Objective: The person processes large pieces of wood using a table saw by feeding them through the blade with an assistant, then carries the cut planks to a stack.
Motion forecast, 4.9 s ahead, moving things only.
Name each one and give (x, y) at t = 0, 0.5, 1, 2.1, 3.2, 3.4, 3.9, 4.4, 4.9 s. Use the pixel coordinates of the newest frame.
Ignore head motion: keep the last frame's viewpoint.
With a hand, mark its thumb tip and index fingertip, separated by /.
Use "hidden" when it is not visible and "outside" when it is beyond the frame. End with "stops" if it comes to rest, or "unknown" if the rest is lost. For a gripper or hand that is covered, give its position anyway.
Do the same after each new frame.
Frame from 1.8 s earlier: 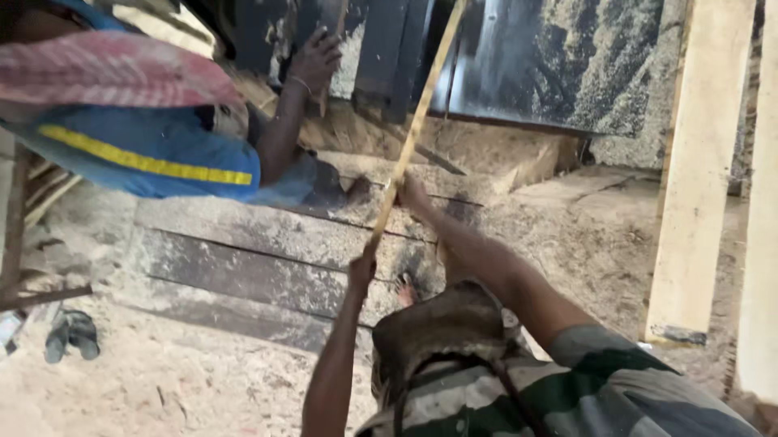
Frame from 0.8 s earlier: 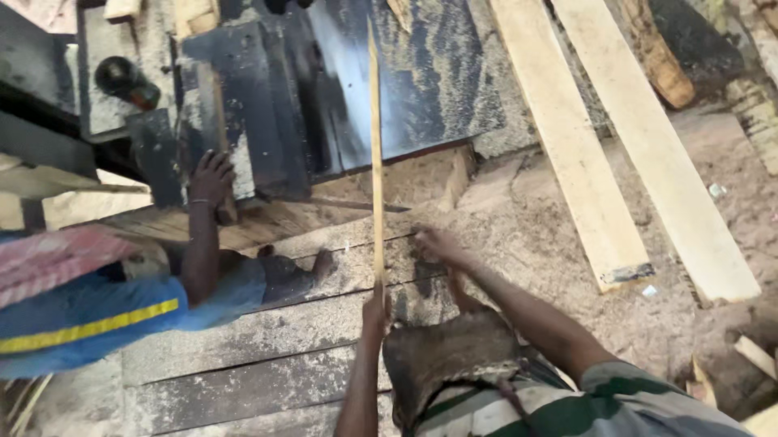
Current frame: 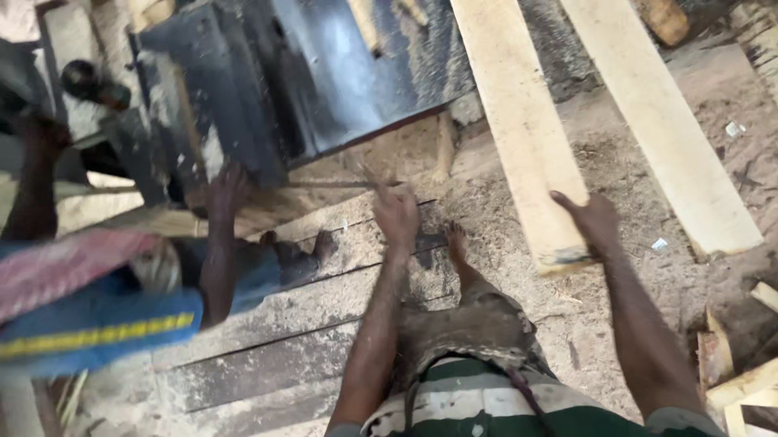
wide pale plank with dark end: (520, 131) (412, 247) (471, 381) outside outside outside outside outside outside
left hand: (406, 188)/(366, 175) (320, 321)/(278, 318) outside outside outside outside outside outside outside
right hand: (554, 201)/(568, 212) (413, 333)/(434, 320) outside outside outside outside outside outside outside

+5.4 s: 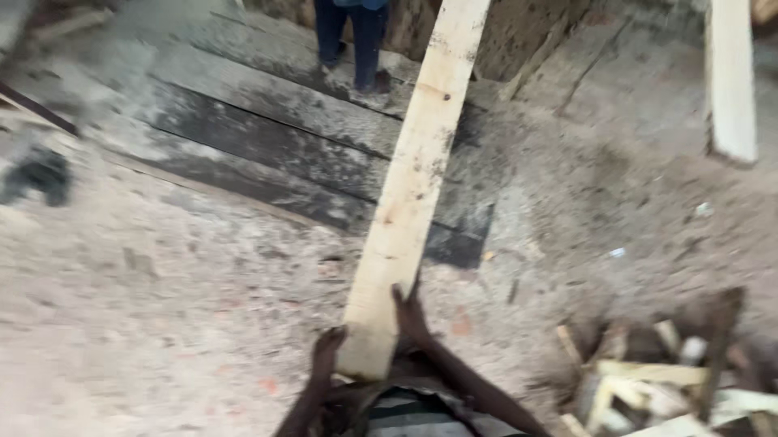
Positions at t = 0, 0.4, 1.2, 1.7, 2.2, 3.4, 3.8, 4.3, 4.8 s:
wide pale plank with dark end: (413, 188) (442, 75) outside outside outside hidden hidden hidden hidden
wide pale plank: (731, 80) (731, 80) (731, 80) (731, 80) (731, 80) (731, 80) (731, 80) (731, 80) (749, 46)
left hand: (342, 324)/(344, 321) (378, 210)/(374, 209) outside/(441, 6) outside outside outside/(460, 7) outside outside (480, 61)/(466, 67)
right hand: (393, 284)/(408, 270) (423, 171)/(440, 159) outside outside outside (728, 113)/(705, 135) (671, 104)/(655, 125) (661, 154)/(643, 168) (773, 112)/(745, 125)

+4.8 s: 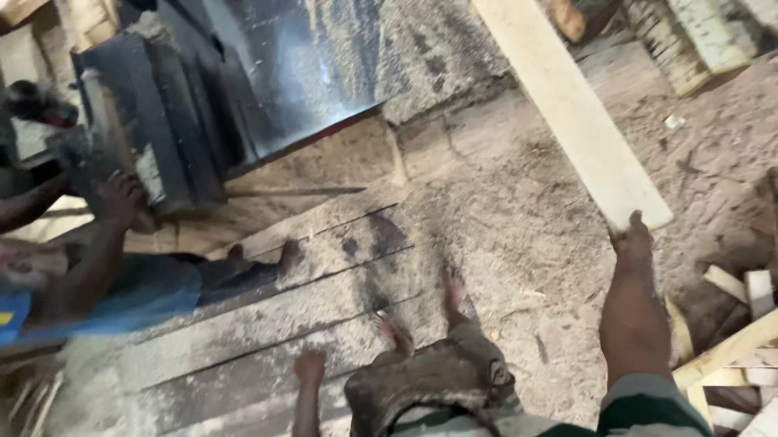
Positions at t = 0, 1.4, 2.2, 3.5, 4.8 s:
wide pale plank: (571, 112) (401, 346) outside (312, 177) hidden
left hand: (332, 340)/(325, 352) outside outside (275, 338)/(278, 331) (236, 125)/(217, 113)
right hand: (644, 196)/(627, 201) outside outside (275, 283)/(274, 266) (348, 87)/(350, 86)

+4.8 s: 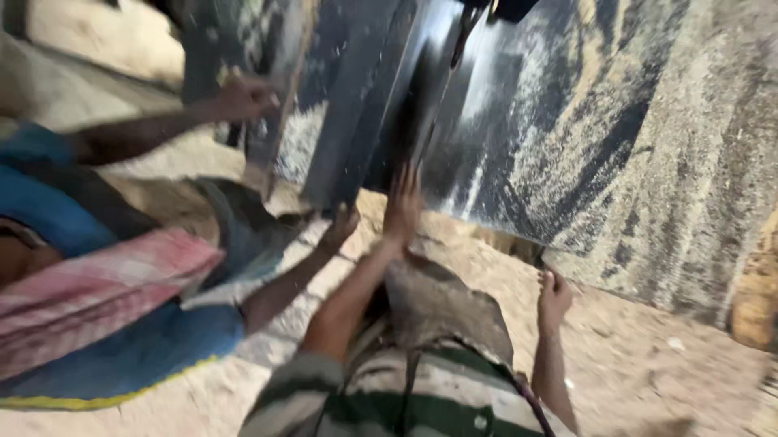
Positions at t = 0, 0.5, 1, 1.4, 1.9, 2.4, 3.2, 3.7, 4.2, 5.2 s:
thin wood strip: hidden (478, 143) (378, 245) (386, 174) outside outside hidden hidden hidden hidden
thick bark-edged wood slab: (760, 285) (760, 285) (760, 285) (760, 285) (760, 285) (760, 285) outside (770, 297) (621, 276) (549, 286)
left hand: (421, 194)/(415, 168) (365, 305)/(363, 297) (299, 396)/(303, 389) (332, 296)/(332, 302) (379, 301)/(365, 283) (409, 292)/(393, 283) (602, 292)/(590, 283) (647, 345)/(610, 292) (456, 306)/(470, 307) (489, 302)/(480, 298)
right hand: (549, 263)/(547, 255) (484, 226)/(498, 222) (319, 348)/(327, 340) (374, 240)/(363, 240) (540, 372)/(530, 371) (766, 348)/outside (677, 300)/(713, 314) (618, 299)/(600, 284) (508, 323)/(496, 306) (554, 366)/(530, 354)

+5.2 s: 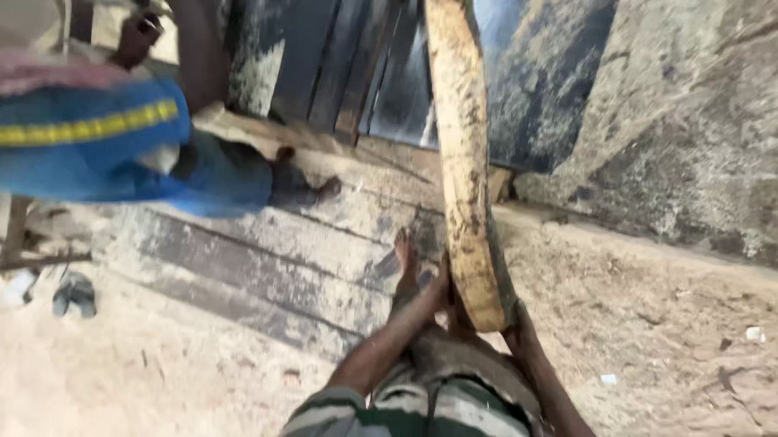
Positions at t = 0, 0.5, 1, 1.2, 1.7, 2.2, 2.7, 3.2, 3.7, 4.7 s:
thick bark-edged wood slab: (466, 164) (487, 179) (512, 167) (499, 159) (499, 149) (495, 123) (486, 185) (523, 127) (548, 48) (409, 149)
long dark spacer bar: (365, 70) (370, 77) (359, 116) (304, 97) (287, 75) stops
left hand: (447, 227)/(445, 230) (348, 125)/(353, 139) (367, 209)/(356, 204) (316, 142)/(313, 157) (494, 87)/(432, 80) (509, 57)/(448, 33) (483, 179)/(432, 161) (492, 70)/(444, 85) outside (368, 233)/(367, 220)
right hand: (517, 291)/(495, 283) (541, 320)/(526, 310) (633, 271)/(606, 262) (608, 267)/(583, 256) (601, 255)/(577, 244) (566, 234)/(542, 224) (563, 324)/(544, 307) (659, 192)/(661, 192) (605, 139)/(631, 157) (375, 218)/(408, 199)

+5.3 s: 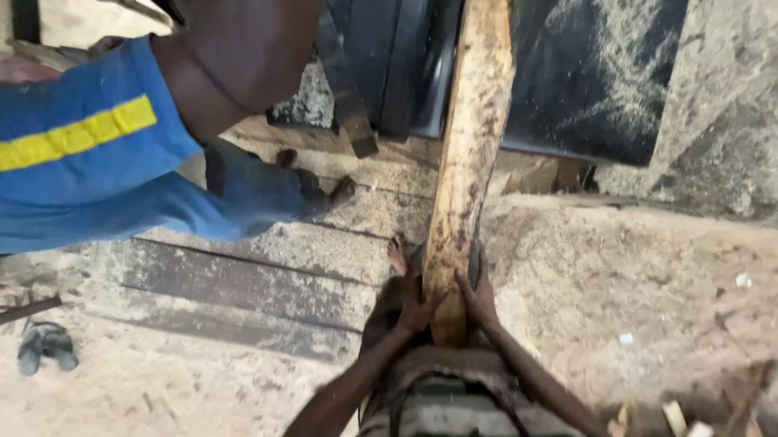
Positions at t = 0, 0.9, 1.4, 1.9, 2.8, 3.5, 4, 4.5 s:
thick bark-edged wood slab: (469, 152) (475, 102) (480, 71) (485, 30) outside outside outside hidden
left hand: (443, 289)/(418, 259) (448, 230)/(438, 215) (455, 188)/(445, 178) (464, 131)/(437, 115) (472, 20)/(453, 35) outside/(451, 0) (471, 30)/(449, 28) (353, 126)/(313, 126)
right hand: (457, 268)/(480, 239) (465, 209)/(487, 186) (471, 168)/(493, 145) (481, 108)/(503, 89) (503, 0)/(514, 4) outside outside (476, 9)/outside

